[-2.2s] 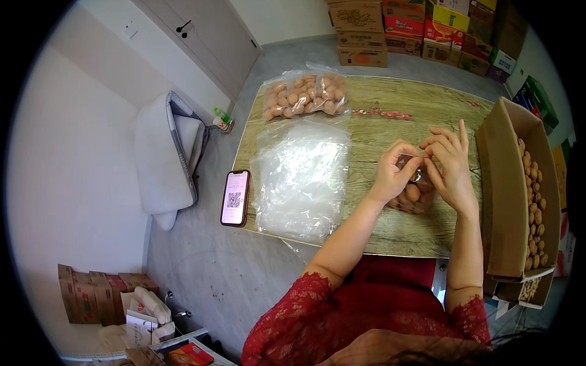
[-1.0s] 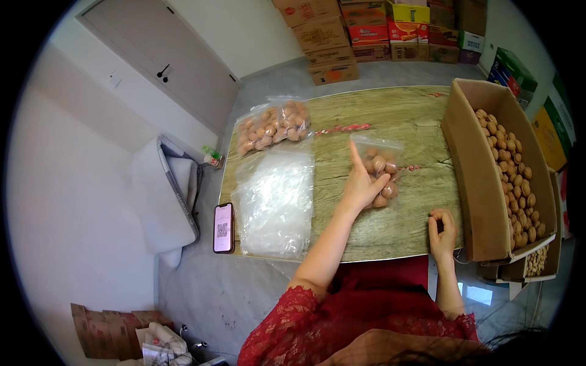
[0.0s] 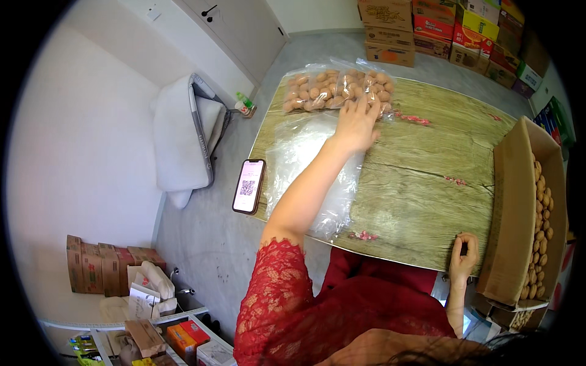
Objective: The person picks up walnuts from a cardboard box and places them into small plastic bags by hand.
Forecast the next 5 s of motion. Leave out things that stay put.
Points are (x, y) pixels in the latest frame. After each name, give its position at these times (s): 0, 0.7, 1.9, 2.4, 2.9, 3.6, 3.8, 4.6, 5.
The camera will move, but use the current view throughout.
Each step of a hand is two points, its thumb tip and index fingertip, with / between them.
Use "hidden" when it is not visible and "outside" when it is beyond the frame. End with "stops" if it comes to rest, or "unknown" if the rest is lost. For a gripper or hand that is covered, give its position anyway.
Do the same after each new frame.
small clear plastic bag: hidden (331, 153) (431, 197) (424, 198) (418, 191) (425, 185) (433, 182) (428, 173) (435, 163)
left hand: (378, 132)/(376, 102) (334, 151)/(336, 141) (451, 203)/(441, 203) (441, 200)/(438, 200) (439, 197)/(433, 197) (431, 196)/(443, 179) (430, 195)/(449, 185) (427, 187)/(431, 183) (426, 193)/(449, 182)
right hand: (460, 239)/(460, 239) (461, 237)/(463, 240) (443, 213)/(445, 214) (450, 203)/(452, 207) (440, 207)/(444, 207) (532, 205)/(538, 199) (527, 201)/(538, 179) (513, 201)/(522, 175) (513, 196)/(520, 184)

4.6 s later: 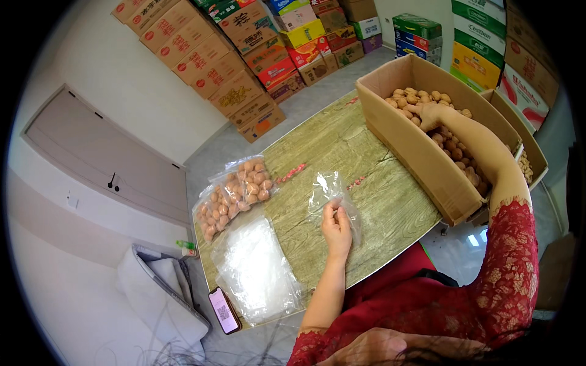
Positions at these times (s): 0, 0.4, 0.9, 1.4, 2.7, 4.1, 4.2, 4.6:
small clear plastic bag: (331, 199) (326, 191) (324, 192) (324, 198) (324, 202) (331, 213) stops
handful of walnuts: hidden (418, 117) (421, 119) (420, 118) (432, 125) (377, 216) (376, 216) (368, 198)
left hand: (340, 210)/(341, 203) (341, 214)/(346, 192) (341, 213)/(345, 194) (348, 211)/(348, 196) (347, 208)/(347, 197) (356, 212)/(358, 200) (356, 212)/(358, 201) (349, 212)/(351, 198)
right hand: (417, 138)/(408, 112) (417, 133)/(415, 118) (423, 142)/(424, 126) (423, 135)/(422, 121) (429, 140)/(427, 135) (370, 213)/(367, 203) (370, 214)/(365, 205) (359, 201)/(359, 192)

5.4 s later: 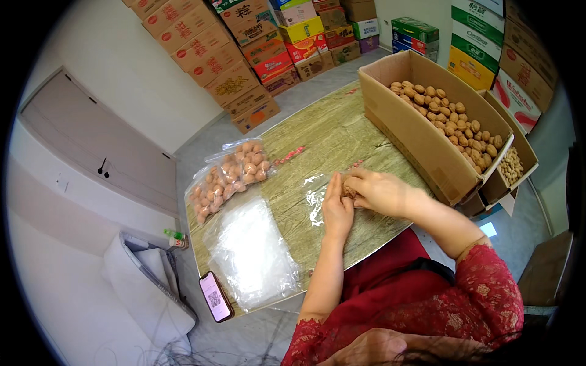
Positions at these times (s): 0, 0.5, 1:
right hand: (360, 202)/(351, 181) (434, 106)/(427, 87) (426, 120)/(419, 99)

